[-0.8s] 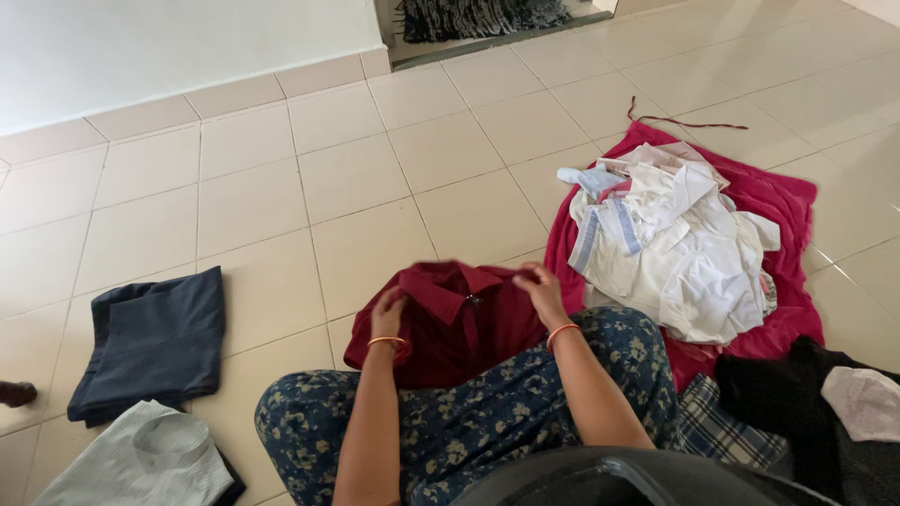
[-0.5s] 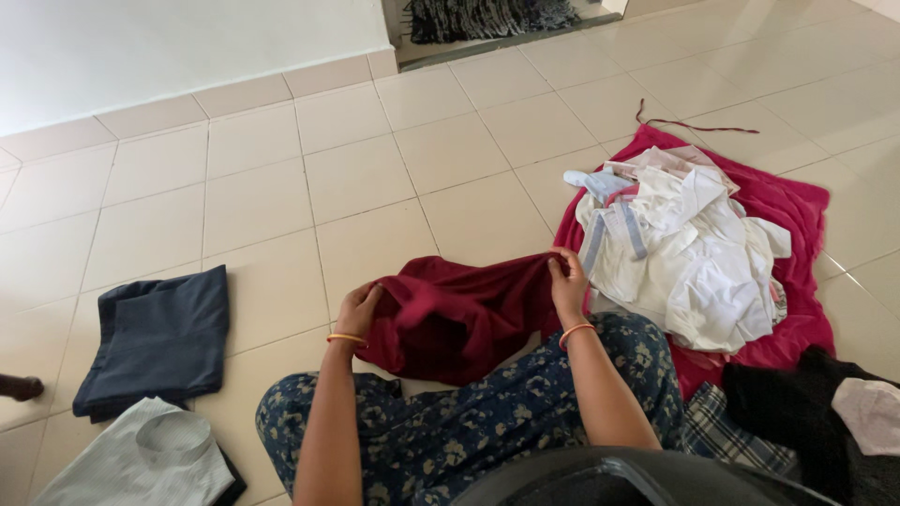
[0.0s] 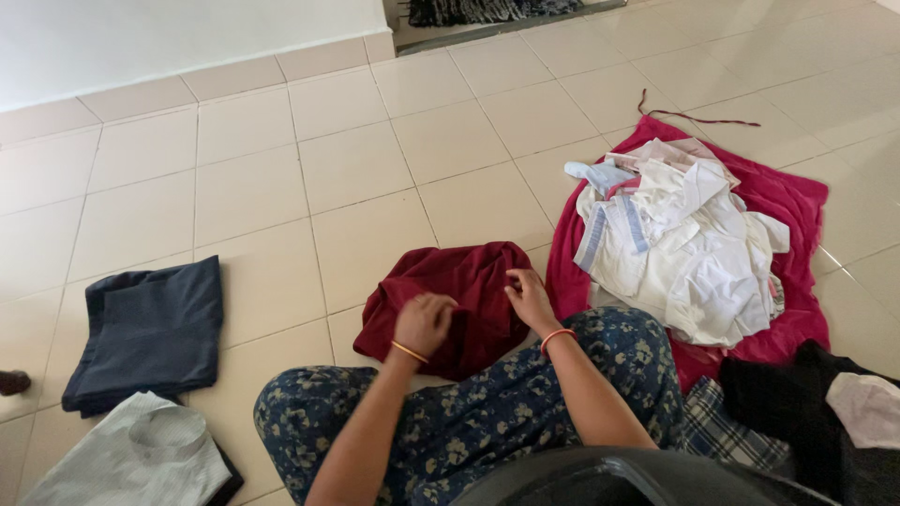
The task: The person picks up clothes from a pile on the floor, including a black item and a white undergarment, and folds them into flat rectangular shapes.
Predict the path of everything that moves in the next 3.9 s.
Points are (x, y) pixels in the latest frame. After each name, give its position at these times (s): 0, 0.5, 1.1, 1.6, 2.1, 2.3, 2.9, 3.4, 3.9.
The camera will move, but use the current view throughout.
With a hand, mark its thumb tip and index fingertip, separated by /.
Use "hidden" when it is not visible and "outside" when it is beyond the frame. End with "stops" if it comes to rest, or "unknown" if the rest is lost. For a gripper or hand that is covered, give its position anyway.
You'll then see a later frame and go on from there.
left hand: (449, 309)/(450, 305) (476, 319)/(456, 305) (433, 309)/(429, 294) (466, 350)/(477, 321) (425, 301)/(419, 289) (394, 285)/(382, 276) (386, 275)/(389, 275) (401, 284)/(375, 260) (448, 301)/(435, 289)
right hand: (508, 288)/(509, 271) (494, 303)/(487, 283) (504, 288)/(501, 286) (488, 301)/(478, 284) (500, 305)/(492, 290) (512, 299)/(502, 284) (550, 265)/(550, 250) (525, 267)/(518, 251) (497, 299)/(493, 283)

